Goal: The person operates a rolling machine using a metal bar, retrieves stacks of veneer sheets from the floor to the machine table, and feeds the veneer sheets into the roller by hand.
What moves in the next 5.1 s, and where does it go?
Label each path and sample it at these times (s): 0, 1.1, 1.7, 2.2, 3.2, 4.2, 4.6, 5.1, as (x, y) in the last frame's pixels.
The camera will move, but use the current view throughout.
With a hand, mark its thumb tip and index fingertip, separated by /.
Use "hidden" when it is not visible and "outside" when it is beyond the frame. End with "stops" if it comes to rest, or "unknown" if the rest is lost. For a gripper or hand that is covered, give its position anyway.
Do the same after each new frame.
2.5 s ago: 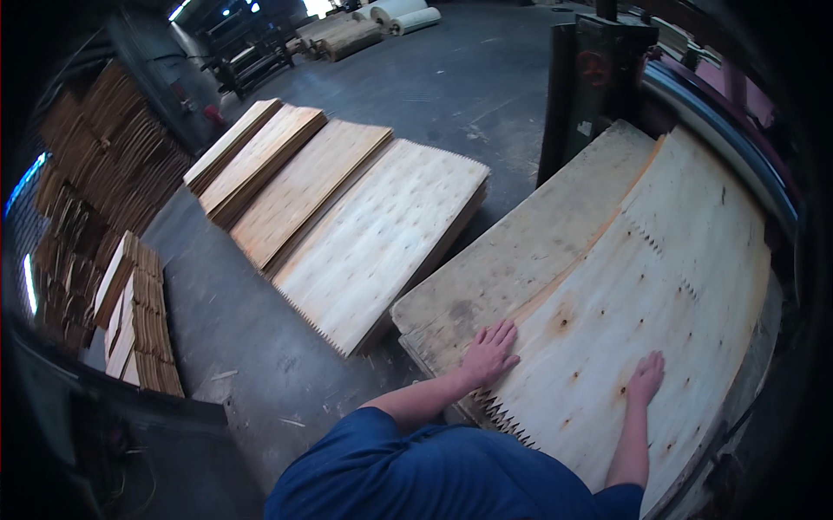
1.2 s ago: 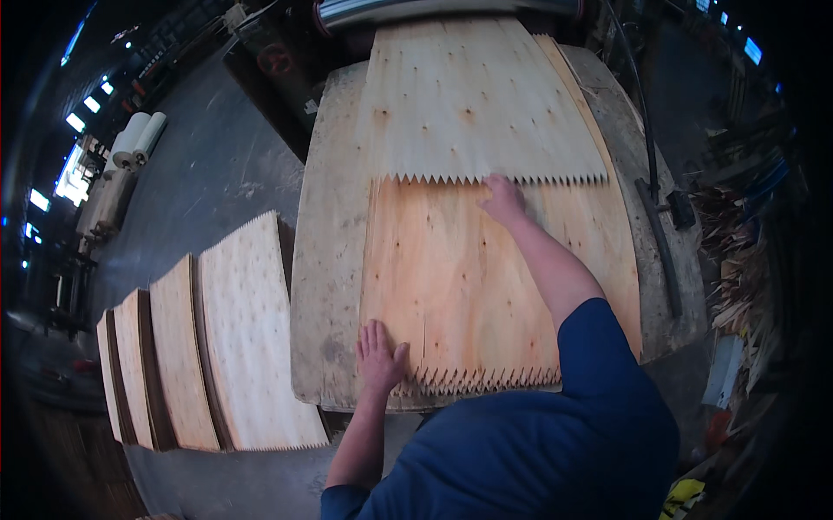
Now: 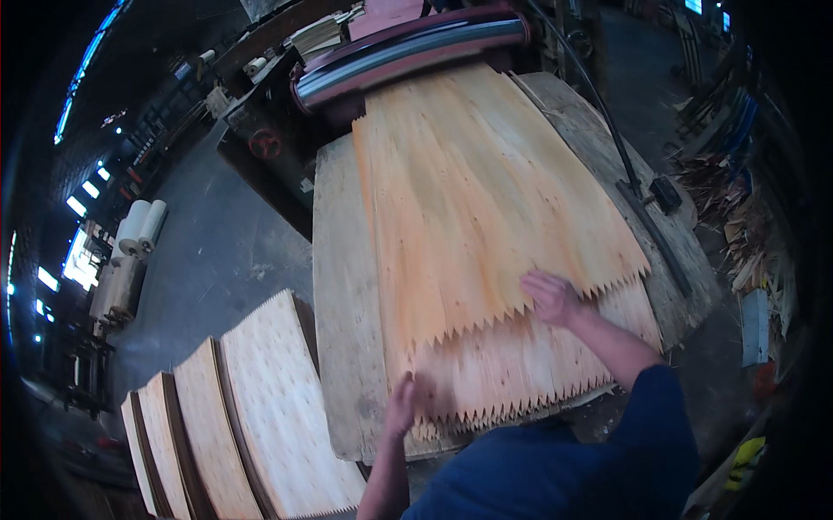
orange streaked veneer sheet: (484, 201) (433, 79) hidden hidden hidden hidden hidden hidden
pinkish streaked veneer sheet: (527, 364) (500, 255) (478, 149) (442, 97) hidden hidden hidden hidden
tan knotty veneer sheet: hidden hidden (505, 319) (506, 253) (472, 145) hidden hidden hidden
pale orange-stained veneer sheet: hidden hidden hidden hidden (502, 313) (498, 245) (476, 157) (430, 100)
left hand: (412, 382)/(410, 373) (403, 392)/(410, 386) (431, 393)/(400, 375) (405, 385)/(387, 374) (421, 393)/(392, 380) (369, 386)/(384, 380) (429, 392)/(405, 377) (403, 394)/(391, 390)
right hand: (537, 300)/(526, 285) (534, 408)/(529, 387) (501, 236)/(499, 228) (532, 375)/(533, 350) (504, 252)/(503, 242) (537, 389)/(534, 371) (509, 246)/(507, 234) (526, 362)/(527, 341)

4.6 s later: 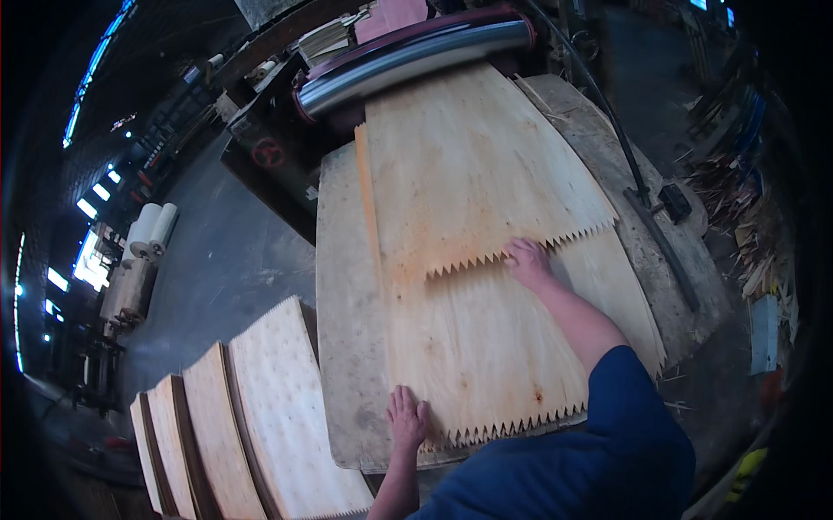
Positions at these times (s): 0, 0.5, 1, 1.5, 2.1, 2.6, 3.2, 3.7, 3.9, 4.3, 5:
pale orange-stained veneer sheet: (475, 169) (427, 111) hidden hidden hidden hidden hidden hidden hidden hidden hidden
light tan veneer sheet: (508, 338) (508, 338) (488, 279) (476, 169) (430, 112) hidden hidden hidden hidden hidden hidden
whitish knotty veneer sheet: hidden hidden hidden (511, 340) (495, 286) (458, 264) (390, 125) (390, 125) (390, 125) hidden hidden
pale split veneer sheet: hidden hidden hidden hidden hidden (510, 409) (510, 409) (493, 280) (472, 281) (466, 194) (425, 116)
orange-tan veneer sheet: hidden hidden hidden hidden hidden hidden hidden hidden hidden (506, 356) (488, 286)
left hand: (428, 405)/(405, 389) (402, 406)/(391, 401) (390, 416)/(401, 415) (427, 407)/(404, 392) (410, 405)/(412, 401) (389, 394)/(399, 391) (420, 419)/(407, 408) (425, 414)/(427, 408) (381, 391)/(393, 385) (424, 399)/(415, 387) (412, 410)/(413, 398)
right hand: (510, 260)/(509, 247) (525, 379)/(526, 357) (536, 424)/(534, 401) (512, 257)/(510, 247) (527, 417)/(528, 391) (539, 367)/(533, 354) (515, 325)/(512, 310) (529, 432)/(527, 406) (527, 411)/(520, 391) (492, 281)/(482, 269) (534, 404)/(536, 379)

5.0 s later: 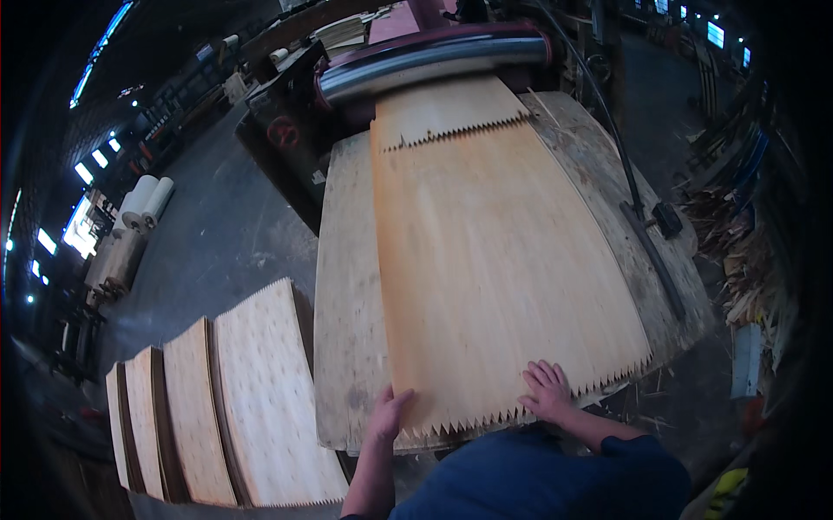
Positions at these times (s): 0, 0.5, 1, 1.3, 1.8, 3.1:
orange-tan veneer sheet: (497, 266) (487, 246) (459, 108) (459, 108) (459, 108) hidden
whitish smooth veneer sheet: hidden (523, 279) (523, 279) (523, 279) (497, 268) (576, 263)
left hand: (407, 390)/(408, 380) (367, 353)/(378, 347) (421, 401)/(404, 382) (409, 401)/(393, 385) (413, 376)/(418, 368) (429, 383)/(408, 365)
right hand: (525, 395)/(529, 371) (523, 368)/(512, 351) (489, 277)/(488, 266) (515, 364)/(516, 340) (531, 404)/(527, 382) (566, 350)/(573, 332)

